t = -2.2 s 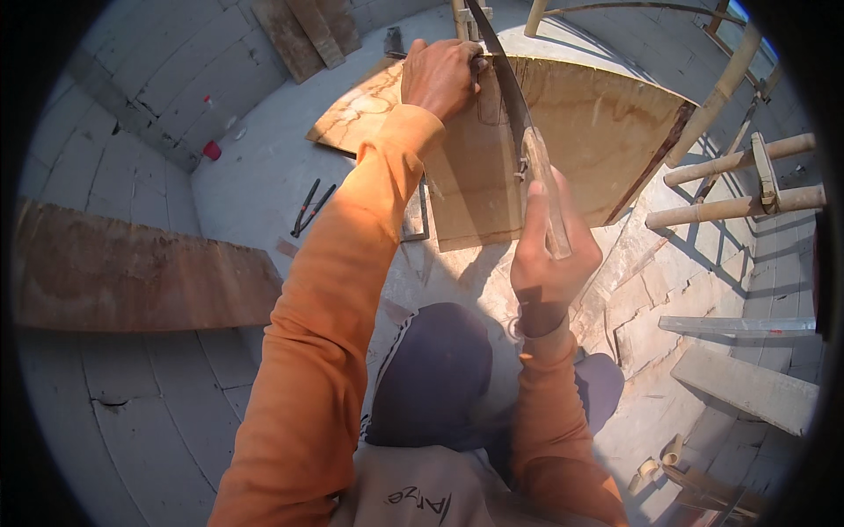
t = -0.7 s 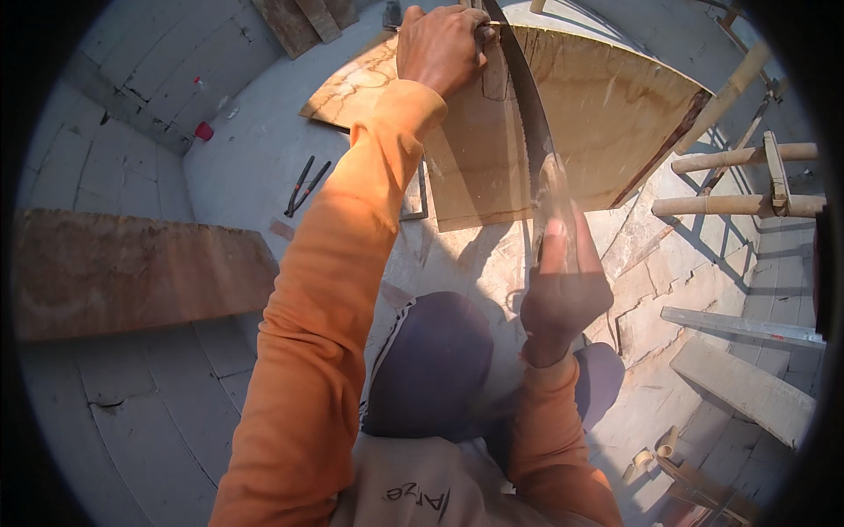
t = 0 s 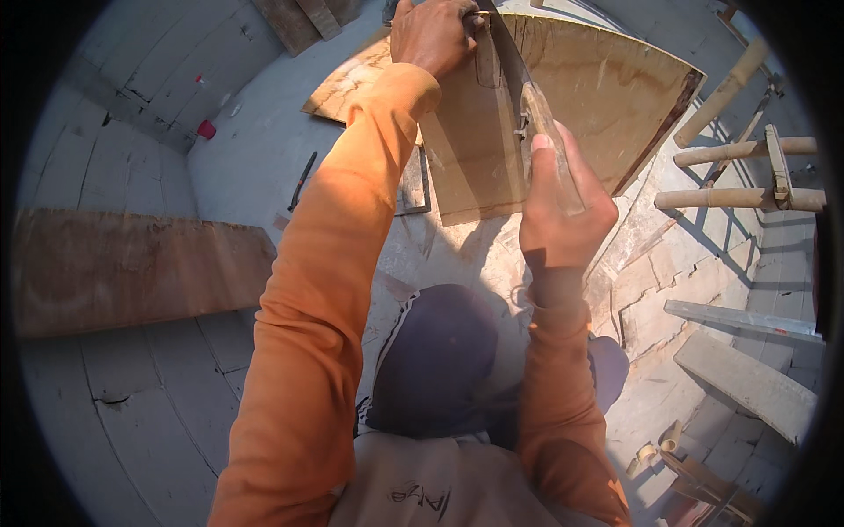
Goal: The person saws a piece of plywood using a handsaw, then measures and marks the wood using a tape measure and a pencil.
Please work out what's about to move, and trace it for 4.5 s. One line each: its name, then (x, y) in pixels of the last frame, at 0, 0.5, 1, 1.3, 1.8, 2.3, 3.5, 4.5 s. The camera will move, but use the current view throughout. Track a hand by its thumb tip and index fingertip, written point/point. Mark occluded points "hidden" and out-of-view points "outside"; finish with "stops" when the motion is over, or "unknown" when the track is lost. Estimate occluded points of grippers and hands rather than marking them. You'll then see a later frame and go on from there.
handsaw with wooden handle: (524, 87) (527, 79) (532, 89) (540, 190) (540, 218) (544, 226) (534, 83) (535, 128)
right hand: (543, 159)/(557, 137) (547, 144)/(560, 121) (547, 166)/(561, 139) (550, 275)/(566, 246) (550, 305)/(568, 274) (555, 318)/(567, 291) (548, 140)/(553, 122) (553, 196)/(564, 174)

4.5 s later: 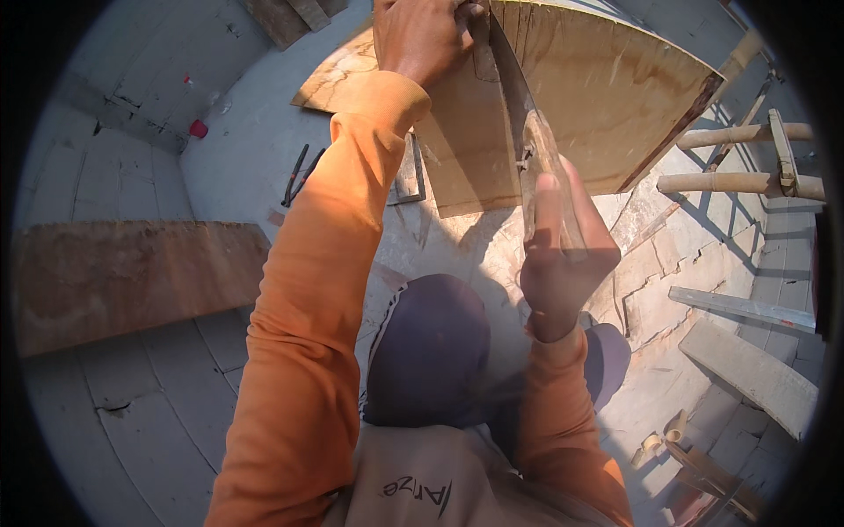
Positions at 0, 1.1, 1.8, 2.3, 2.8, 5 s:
handsaw with wooden handle: (526, 108) (516, 59) (532, 170) (526, 120) (518, 96) (524, 146)
right hand: (549, 182)/(560, 157) (541, 125)/(554, 101) (555, 252)/(571, 224) (546, 201)/(559, 173) (543, 173)/(556, 145) (548, 249)/(559, 225)

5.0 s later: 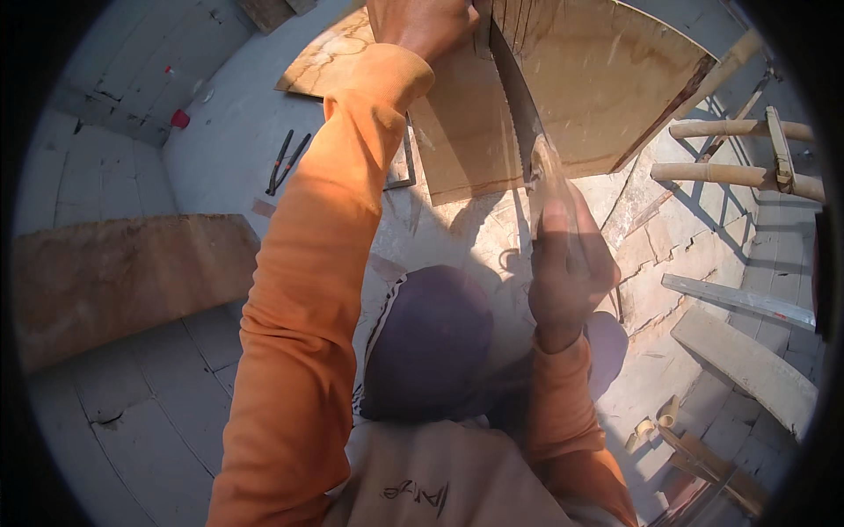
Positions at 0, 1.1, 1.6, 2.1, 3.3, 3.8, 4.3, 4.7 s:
handsaw with wooden handle: (531, 132) (549, 208) (547, 201) (550, 196) (641, 383) (614, 374) (668, 277) (557, 222)
plywood sheet with saw slits: (554, 90) (549, 85) (547, 82) (551, 90) (563, 86) (492, 90) (544, 75) (551, 92)
left hand: outside outside outside outside outside (363, 5)/(349, 14) outside (431, 1)/outside
right hand: (555, 241)/(565, 216) (568, 309)/(575, 280) (569, 308)/(577, 280) (578, 288)/(585, 259) (615, 425)/(624, 421) (583, 425)/(593, 421) (626, 421)/(631, 392) (547, 368)/(578, 333)

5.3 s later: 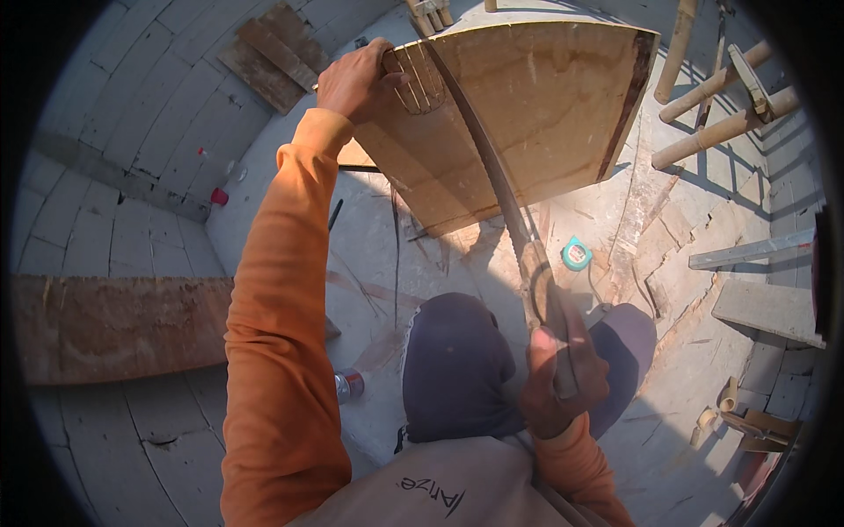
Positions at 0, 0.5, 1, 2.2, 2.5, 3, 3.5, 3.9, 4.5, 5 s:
handsaw with wooden handle: (506, 200) (499, 207) (488, 195) (492, 200) (489, 203) (471, 182) (467, 181) (477, 171) (703, 369) (612, 387)
plywood sheet with saw slits: (508, 121) (506, 119) (504, 117) (503, 114) (502, 115) (496, 121) (489, 125) (492, 130) (493, 119) (478, 114)
left hand: (406, 77)/(388, 52) (408, 79)/(396, 46) (405, 77)/(393, 45) (404, 72)/(394, 42) (404, 72)/(392, 41) (399, 74)/(392, 46) (406, 81)/(398, 51) (406, 82)/(401, 56) (396, 46)/(379, 46) (390, 42)/(373, 47)
right hand: (533, 330)/(560, 292) (528, 336)/(557, 297) (518, 325)/(546, 290) (521, 327)/(551, 292) (527, 333)/(551, 299) (519, 244)/(527, 218) (516, 228)/(527, 197) (521, 233)/(536, 207) (681, 418)/(695, 409) (607, 431)/(624, 425)

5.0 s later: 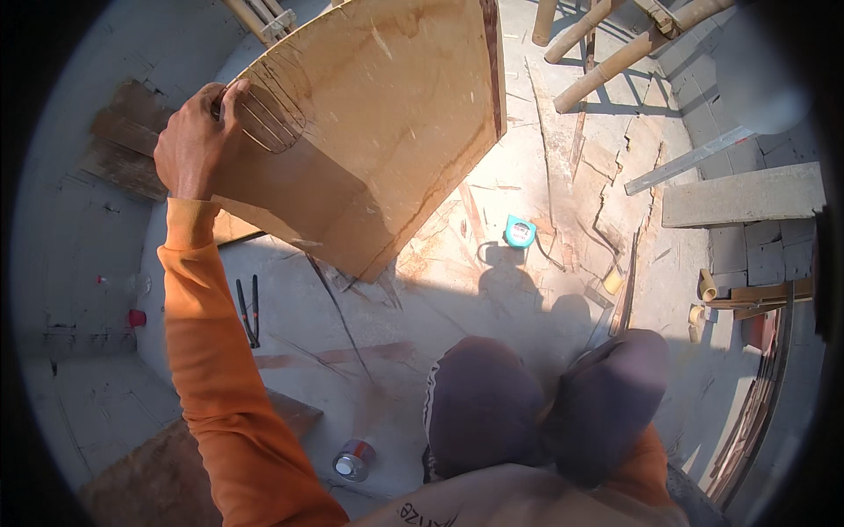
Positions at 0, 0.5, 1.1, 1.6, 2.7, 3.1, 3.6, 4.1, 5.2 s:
handsaw with wooden handle: (600, 332) (616, 299) stops
plywood sheet with saw slits: (376, 132) (364, 150) (353, 228) (349, 212) (495, 185) (478, 115) (433, 114) (446, 122) (446, 171)
left hand: (243, 80)/(223, 94) (240, 125)/(229, 142) (234, 278)/(242, 291) (270, 326)/(283, 329) (409, 292)/(415, 296) (386, 194)/(390, 203) (367, 153)/(369, 165) (390, 178)/(394, 190) (398, 259)/(413, 261)
right hand: (614, 371)/(626, 358) (482, 268)/(478, 276) (498, 268)/(479, 283) (477, 169)/(488, 191) (633, 176)/(636, 199) (589, 86)/(602, 92) (434, 216)/(450, 199) (444, 222)/(458, 204) (500, 239)/(491, 245)

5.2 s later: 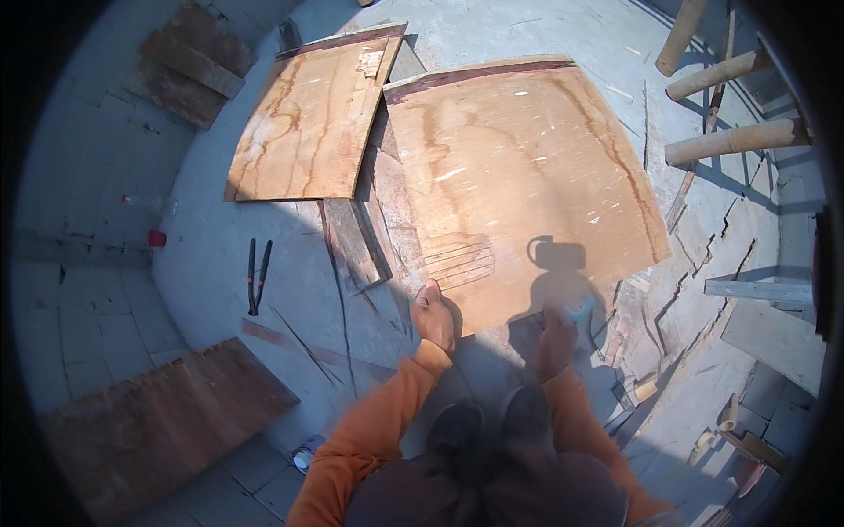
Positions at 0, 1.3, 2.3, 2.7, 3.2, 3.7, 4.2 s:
handsaw with wooden handle: hidden hidden hidden (657, 401) (657, 401) (626, 413) (570, 480)
plywood sheet with saw slits: (521, 191) (486, 153) (484, 175) (498, 159) stops
turquoise tape measure: (582, 307) (582, 307) (582, 307) (582, 307) (582, 307) (582, 307) (554, 314)
left hand: (429, 281)/(446, 288) (433, 251)/(442, 255) (426, 256)/(421, 250) (417, 297)/(430, 317) (668, 494)/(670, 451) (544, 320)/(575, 280) (538, 329)/(535, 280)
right hand: (552, 301)/(541, 303) (570, 259)/(571, 254) (618, 222)/(614, 223) (722, 354)/(707, 334) (663, 461)/(605, 452) (573, 451)/(580, 455) outside

